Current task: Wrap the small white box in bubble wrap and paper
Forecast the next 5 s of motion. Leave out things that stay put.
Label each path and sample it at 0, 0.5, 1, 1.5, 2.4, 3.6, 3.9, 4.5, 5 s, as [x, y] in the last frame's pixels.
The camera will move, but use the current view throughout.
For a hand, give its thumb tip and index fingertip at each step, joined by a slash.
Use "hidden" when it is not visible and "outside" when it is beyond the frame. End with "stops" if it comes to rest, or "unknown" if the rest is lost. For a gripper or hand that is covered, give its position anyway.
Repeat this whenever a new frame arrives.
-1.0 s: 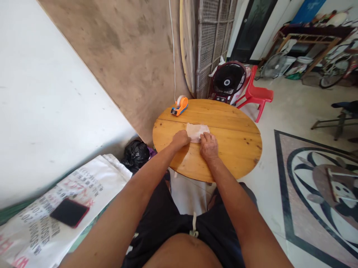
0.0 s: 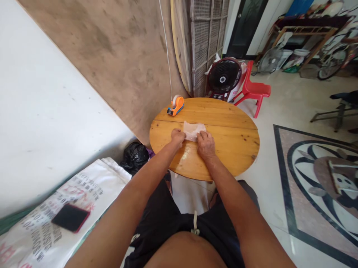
translucent pinkish bubble wrap sheet: [194, 131] [194, 130] [199, 127] [200, 127] [200, 130] [202, 138] stops
left hand: [188, 134]/[184, 131] [191, 133]/[189, 136] [196, 134]/[198, 134] [197, 144]/[201, 131] [201, 140]/[204, 133] [203, 138]/[203, 138] [203, 137]/[204, 132] [199, 140]/[200, 134] [200, 132]/[199, 136]
right hand: [198, 139]/[197, 134] [198, 139]/[197, 134] [197, 139]/[196, 134] [201, 139]/[198, 133] [203, 127]/[200, 131] [203, 143]/[202, 136] [204, 141]/[202, 136] [204, 139]/[201, 135] [203, 134]/[202, 129]

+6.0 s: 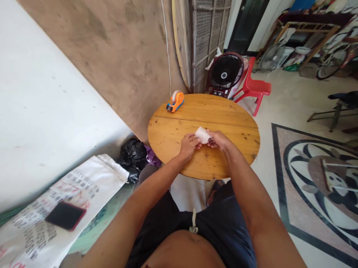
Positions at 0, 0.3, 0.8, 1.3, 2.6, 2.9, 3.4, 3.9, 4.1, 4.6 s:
left hand: [201, 139]/[195, 135] [204, 140]/[197, 127] [205, 148]/[201, 133] [200, 144]/[196, 134] [189, 152]/[200, 162] [190, 152]/[201, 162] [190, 150]/[200, 160] [191, 150]/[200, 161] [190, 149]/[200, 161] [183, 150]/[194, 160]
right hand: [205, 130]/[205, 139] [209, 135]/[204, 141] [207, 135]/[201, 146] [211, 137]/[209, 143] [202, 162]/[207, 162] [202, 162]/[205, 161] [202, 160]/[200, 154] [202, 162]/[198, 154] [201, 162]/[198, 152] [196, 162]/[193, 154]

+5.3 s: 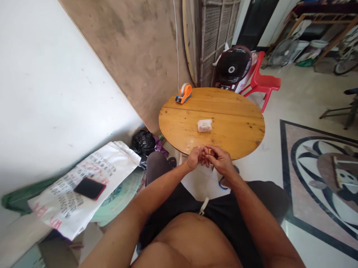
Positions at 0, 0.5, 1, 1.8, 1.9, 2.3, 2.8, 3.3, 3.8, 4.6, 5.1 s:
left hand: [200, 145]/[207, 154] [202, 153]/[209, 161] [200, 154]/[208, 161] [200, 153]/[205, 162] [201, 153]/[203, 160] [196, 143]/[195, 143] [204, 131]/[201, 119] [206, 132]/[204, 120] [205, 126]/[203, 120] [206, 126]/[203, 123] [196, 122]/[195, 125]
right hand: [208, 155]/[205, 148] [211, 161]/[208, 153] [210, 161]/[206, 153] [206, 163]/[204, 155] [204, 163]/[202, 156] [217, 153]/[215, 148] [214, 125]/[209, 119] [210, 120]/[209, 122] [210, 121]/[208, 117] [221, 114]/[221, 115] [219, 125]/[218, 125]

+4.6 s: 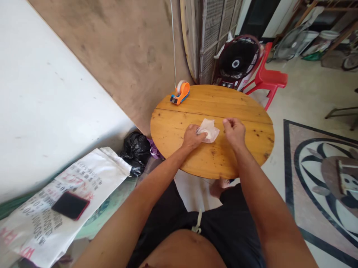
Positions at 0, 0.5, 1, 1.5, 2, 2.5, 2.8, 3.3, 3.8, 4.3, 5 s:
translucent pinkish bubble wrap sheet: [208, 131] [207, 130] [207, 133] [202, 135] [203, 144] [204, 145] [203, 143] [209, 147] [208, 140] [206, 134] [205, 135]
small white box: hidden [206, 134] [206, 135] [206, 136] [206, 136] [206, 136] [206, 135] [213, 134] [212, 125] [213, 119] [213, 128]
left hand: [205, 134]/[201, 129] [194, 128]/[193, 132] [192, 130]/[195, 124] [202, 142]/[200, 128] [199, 155]/[201, 149] [201, 159]/[201, 155] [200, 161]/[199, 153] [207, 161]/[208, 138] unknown
right hand: [223, 120]/[223, 120] [220, 132]/[219, 131] [222, 133]/[220, 124] [215, 142]/[218, 126] [212, 167]/[212, 162] [211, 142]/[213, 127] [207, 141]/[208, 133] [212, 138]/[215, 131] [213, 129]/[212, 121] [213, 124]/[214, 116] [215, 135]/[215, 124]

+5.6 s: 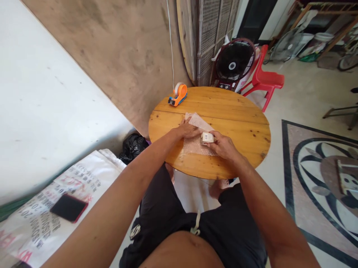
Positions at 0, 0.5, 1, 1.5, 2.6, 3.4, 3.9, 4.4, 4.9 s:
small white box: [208, 138] [206, 145] [206, 146] [205, 146] [206, 147] [206, 148] [206, 145] [205, 141] [205, 138]
left hand: [201, 132]/[201, 126] [204, 138]/[201, 125] [205, 138]/[201, 126] [203, 136]/[199, 128] [200, 156]/[206, 141] [201, 151]/[207, 147] unknown
right hand: [209, 144]/[208, 133] [207, 151]/[206, 140] [208, 151]/[205, 138] [211, 154]/[207, 145] [214, 132]/[218, 130] [213, 156]/[213, 154] [216, 151]/[211, 146] [215, 141]/[215, 141] [208, 140]/[207, 136]

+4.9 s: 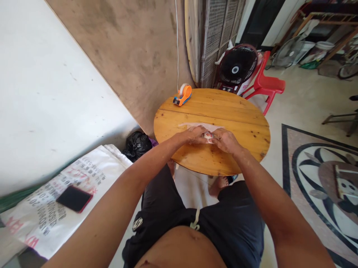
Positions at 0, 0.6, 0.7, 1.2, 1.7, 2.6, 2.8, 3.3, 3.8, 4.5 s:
left hand: [206, 141]/[208, 136] [206, 133]/[201, 136] [205, 132]/[199, 134] [209, 147]/[211, 136] [211, 148]/[211, 136] [208, 134]/[212, 127] [208, 133]/[213, 129] [208, 134]/[215, 130] [208, 134]/[215, 126] [213, 133]/[217, 128]
right hand: [211, 139]/[209, 135] [209, 134]/[210, 137] [209, 134]/[210, 137] [209, 134]/[210, 135] [226, 147]/[226, 156] [221, 135]/[228, 135] [218, 133]/[224, 133] [218, 129]/[221, 134] [220, 130]/[221, 135] [218, 133]/[220, 134]

